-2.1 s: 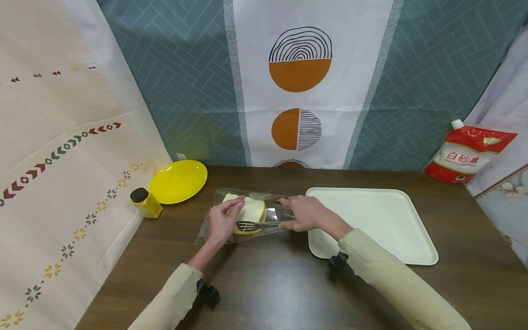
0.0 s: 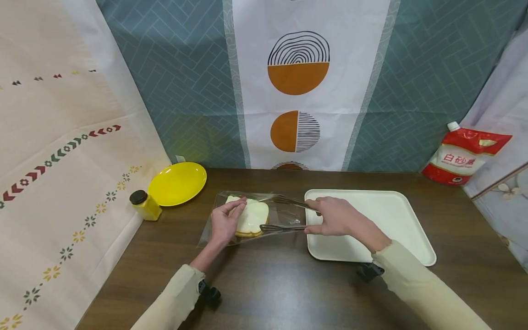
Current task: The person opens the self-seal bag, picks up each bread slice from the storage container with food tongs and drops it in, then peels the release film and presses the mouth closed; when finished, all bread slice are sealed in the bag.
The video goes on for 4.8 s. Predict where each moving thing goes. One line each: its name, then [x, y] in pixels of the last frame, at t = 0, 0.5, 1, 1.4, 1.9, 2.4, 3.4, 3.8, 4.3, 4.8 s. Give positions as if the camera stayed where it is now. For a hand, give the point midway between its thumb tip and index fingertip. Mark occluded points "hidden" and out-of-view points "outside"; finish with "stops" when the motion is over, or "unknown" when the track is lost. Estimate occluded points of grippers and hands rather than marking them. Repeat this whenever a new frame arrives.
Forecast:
metal food tongs: [306, 217] [337, 217] [370, 220] [409, 224] [461, 243] [474, 252] [471, 260] [470, 261] [470, 262] [472, 265]
right hand: [305, 220] [331, 219] [360, 221] [408, 225] [461, 240] [479, 255] [475, 265] [473, 268] [471, 267] [417, 249]

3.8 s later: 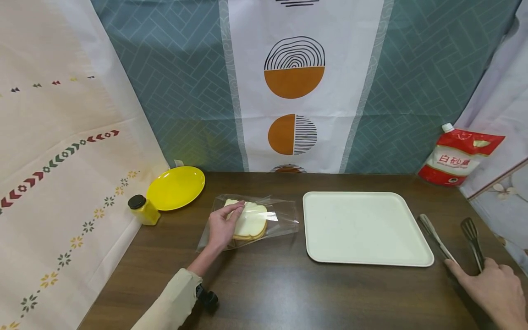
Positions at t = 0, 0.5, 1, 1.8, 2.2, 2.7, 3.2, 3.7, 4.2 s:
right hand: [470, 268] [468, 267] [414, 249] [287, 249] [280, 242] [271, 235] [277, 235] stops

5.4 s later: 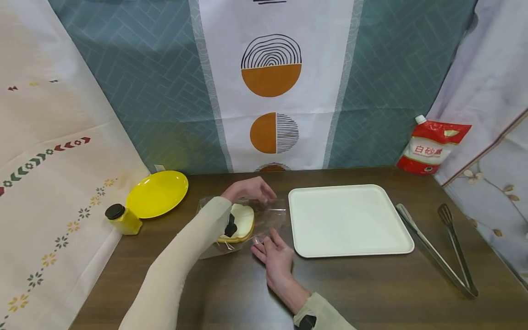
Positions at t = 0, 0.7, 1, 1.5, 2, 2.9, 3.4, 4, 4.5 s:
clear self-seal bag: [245, 225] [244, 225] [243, 223] [240, 219] [236, 220] [238, 232] [243, 237] [244, 229] [252, 225]
bread slice: [238, 220] [238, 220] [236, 220] [230, 219] [225, 223] [230, 243] [239, 249] [246, 245] [253, 246]
bread slice: [237, 241] [237, 241] [236, 241] [233, 239] [249, 217] [242, 213] [240, 222] [244, 218] [251, 219]
left hand: [268, 201] [266, 200] [263, 197] [255, 187] [240, 178] [208, 190] [200, 205] [193, 208] [199, 210]
right hand: [266, 234] [264, 237] [264, 237] [267, 236] [270, 228] [276, 202] [278, 200] [284, 188] [297, 187]

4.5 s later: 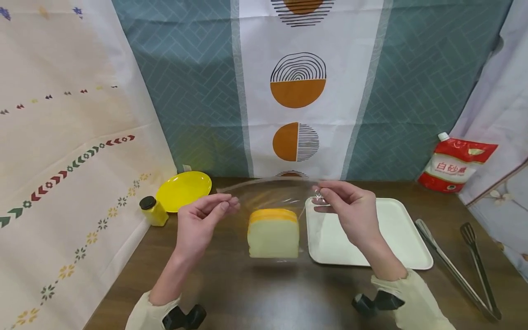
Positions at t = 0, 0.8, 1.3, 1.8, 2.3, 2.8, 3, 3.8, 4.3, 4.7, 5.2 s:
clear self-seal bag: [273, 220] [280, 230] [288, 235] [290, 238] [290, 237] [290, 237] [289, 236] [289, 238] [295, 241] stops
bread slice: [273, 237] [280, 252] [286, 261] [287, 264] [287, 264] [287, 263] [286, 263] [286, 264] [280, 267] stops
bread slice: [273, 213] [276, 229] [283, 241] [286, 246] [286, 245] [286, 244] [285, 243] [285, 245] [269, 250] stops
left hand: [227, 202] [236, 214] [245, 222] [249, 226] [248, 225] [250, 222] [248, 221] [251, 220] [252, 222] [254, 224] [254, 226]
right hand: [317, 189] [331, 200] [333, 208] [338, 217] [337, 217] [335, 212] [337, 212] [306, 208] [250, 217] stops

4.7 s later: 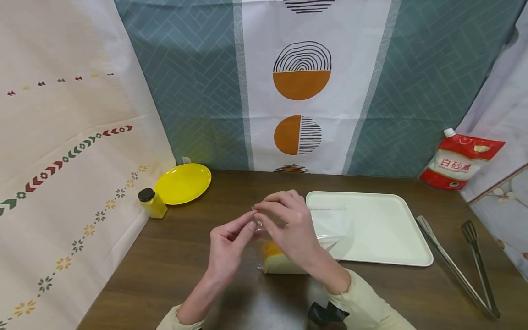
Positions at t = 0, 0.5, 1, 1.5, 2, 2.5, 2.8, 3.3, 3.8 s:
bread slice: [271, 246] [270, 246] [269, 246] [270, 246] [274, 246] [276, 245] [284, 243] [272, 245] [278, 244]
thin release film strip: hidden hidden hidden hidden hidden [269, 216] [276, 202] [270, 209] [270, 207]
right hand: [251, 214] [252, 214] [255, 211] [260, 206] [254, 211] [265, 202] [277, 192] [260, 207] [268, 204]

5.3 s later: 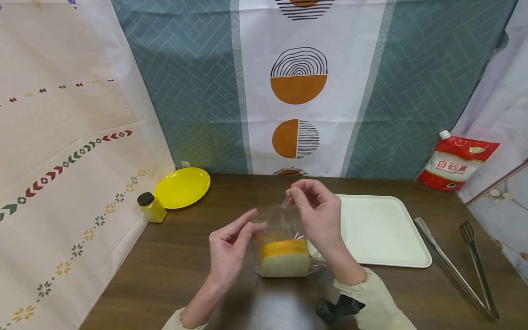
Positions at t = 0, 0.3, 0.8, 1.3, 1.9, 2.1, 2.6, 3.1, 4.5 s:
thin release film strip: [286, 200] [303, 195] [340, 186] [374, 183] [412, 200] [418, 209] [416, 250] [412, 261] [412, 280]
right hand: [289, 190] [312, 180] [363, 163] [413, 155] [455, 168] [455, 181] [446, 220] [438, 243] [425, 257]

